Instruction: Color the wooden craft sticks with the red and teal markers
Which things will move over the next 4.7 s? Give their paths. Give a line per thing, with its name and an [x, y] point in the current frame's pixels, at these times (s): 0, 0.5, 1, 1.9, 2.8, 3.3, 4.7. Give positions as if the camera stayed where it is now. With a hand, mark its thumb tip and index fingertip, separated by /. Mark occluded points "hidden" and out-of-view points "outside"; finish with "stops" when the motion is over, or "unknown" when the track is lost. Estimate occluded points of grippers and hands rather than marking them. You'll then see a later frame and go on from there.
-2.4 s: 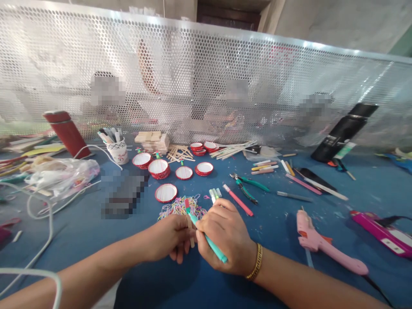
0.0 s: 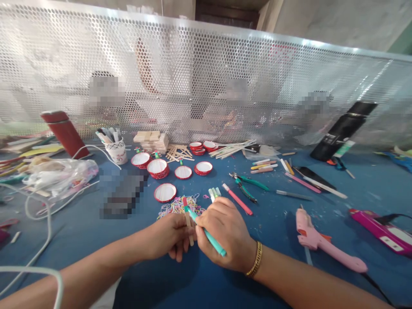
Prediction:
left hand: [196, 232]/[191, 242] [196, 232]/[190, 242] [193, 233]/[189, 244] [197, 234]/[188, 245] [196, 236]/[188, 250] [196, 236]/[190, 248] [193, 234]/[189, 245]

